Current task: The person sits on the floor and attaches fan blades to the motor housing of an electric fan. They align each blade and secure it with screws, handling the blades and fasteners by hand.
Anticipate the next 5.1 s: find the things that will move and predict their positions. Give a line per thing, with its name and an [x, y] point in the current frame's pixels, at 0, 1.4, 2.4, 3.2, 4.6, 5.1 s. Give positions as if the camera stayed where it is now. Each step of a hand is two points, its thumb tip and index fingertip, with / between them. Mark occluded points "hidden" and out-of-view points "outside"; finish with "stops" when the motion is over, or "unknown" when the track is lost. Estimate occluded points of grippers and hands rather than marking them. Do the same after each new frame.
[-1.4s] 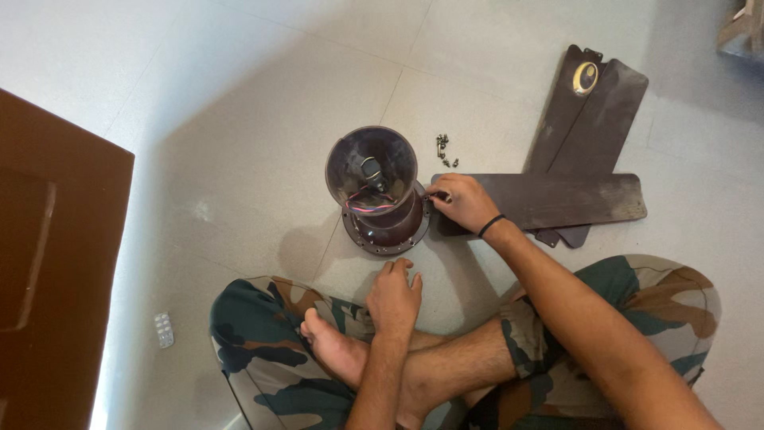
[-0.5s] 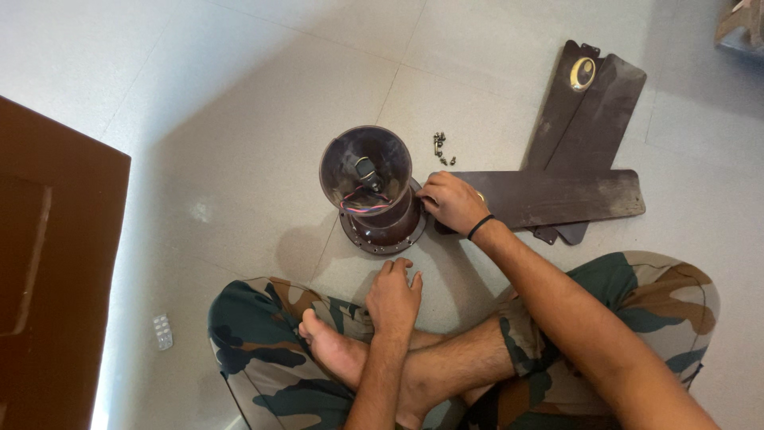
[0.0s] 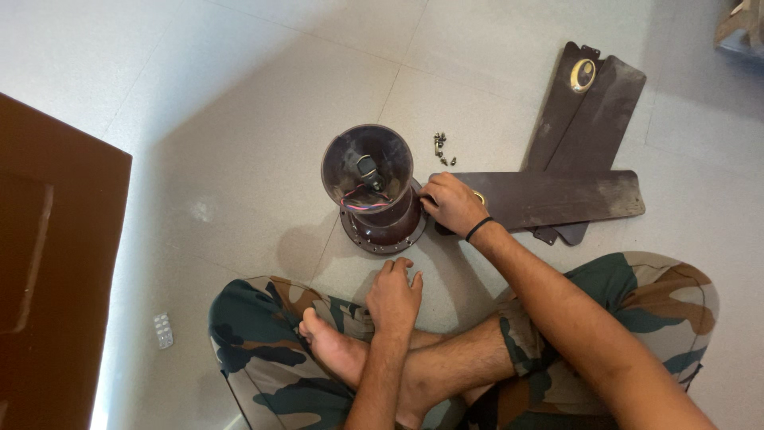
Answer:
small metal screw: [420, 197] hidden hidden hidden hidden [450, 165]
left hand: [419, 276]/[407, 266] [448, 240]/[449, 237] [448, 242]/[443, 234] stops
right hand: [423, 202]/[422, 196] [463, 168]/[450, 167] [462, 172]/[451, 170] [462, 172]/[452, 171] [460, 173]/[451, 171] [453, 170]/[452, 159]

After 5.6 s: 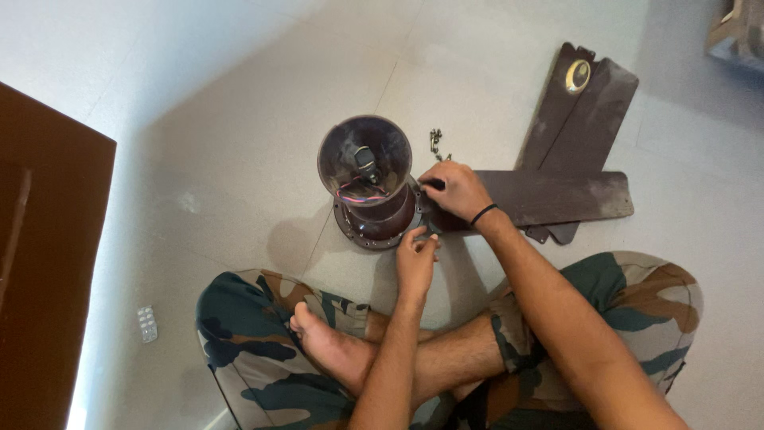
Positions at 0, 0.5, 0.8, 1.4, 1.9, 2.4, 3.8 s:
left hand: [434, 238]/[426, 230] [433, 238]/[427, 229] [435, 236]/[429, 229] [436, 236]/[429, 228] [438, 238]/[437, 235] [440, 233]/[440, 235] [442, 240]/[445, 235]
right hand: [426, 189]/[423, 179] [424, 199]/[421, 192] [422, 198]/[420, 192] [419, 201]/[421, 192] [419, 198]/[420, 192] [425, 196]/[427, 187] [443, 178]/[447, 173]

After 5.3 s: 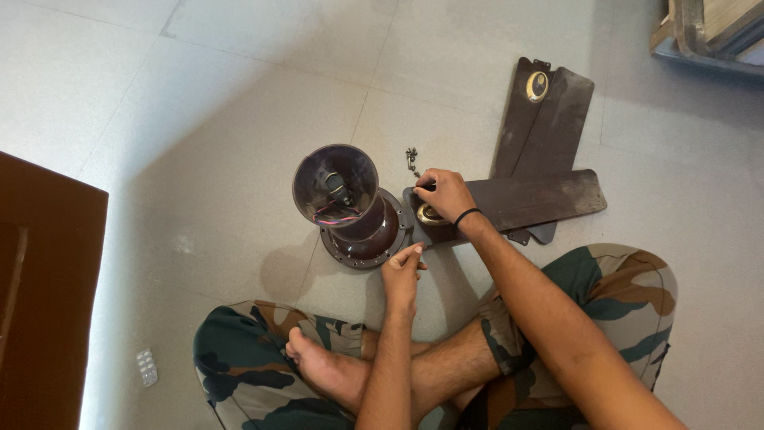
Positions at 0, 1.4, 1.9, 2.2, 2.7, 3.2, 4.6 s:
right hand: [417, 190]/[419, 188] [414, 191]/[417, 188] [404, 203]/[403, 198] [405, 212]/[399, 205] [402, 215]/[398, 210] [395, 217]/[396, 210] [425, 182]/[435, 180]

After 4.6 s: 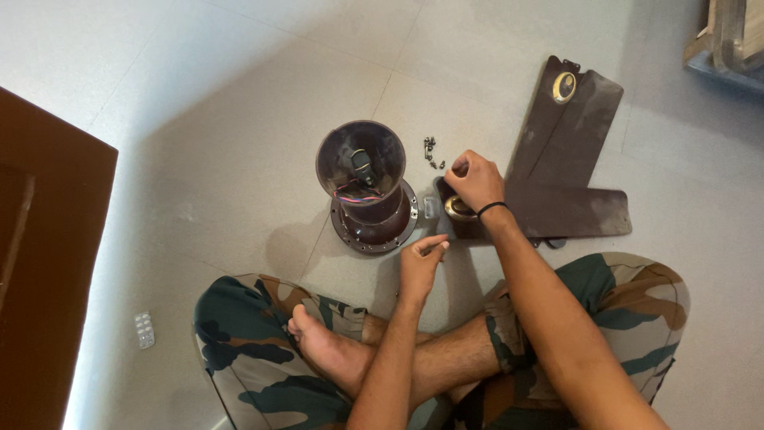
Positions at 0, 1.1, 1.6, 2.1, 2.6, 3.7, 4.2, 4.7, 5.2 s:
right hand: [448, 171]/[457, 170] [428, 195]/[419, 196] [428, 194]/[413, 194] [429, 193]/[414, 193] [429, 193]/[415, 195] [430, 189]/[419, 193] [430, 189]/[418, 190] [425, 204]/[416, 208] [426, 204]/[417, 210]

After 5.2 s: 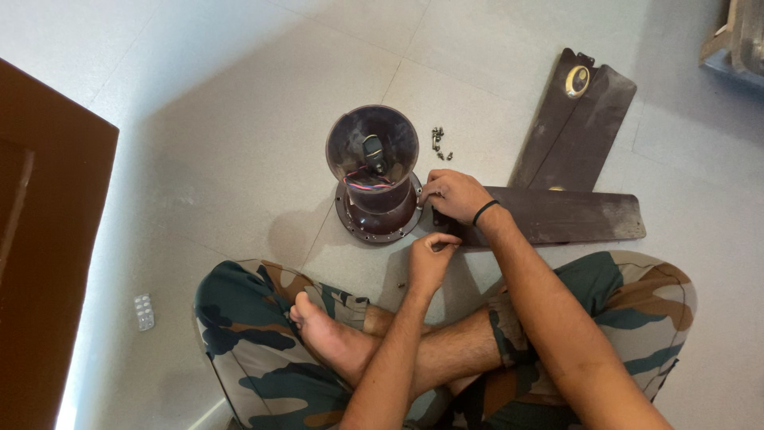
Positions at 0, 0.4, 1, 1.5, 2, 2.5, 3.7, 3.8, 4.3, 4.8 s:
small metal screw: [420, 202] [420, 200] [422, 199] [425, 200] [425, 199] [424, 199] [419, 186] stops
right hand: [432, 198]/[423, 203] [431, 196]/[420, 200] [432, 196]/[423, 199] [437, 199]/[428, 205] [436, 200]/[428, 205] [433, 198]/[426, 203] [437, 187]/[421, 184] stops

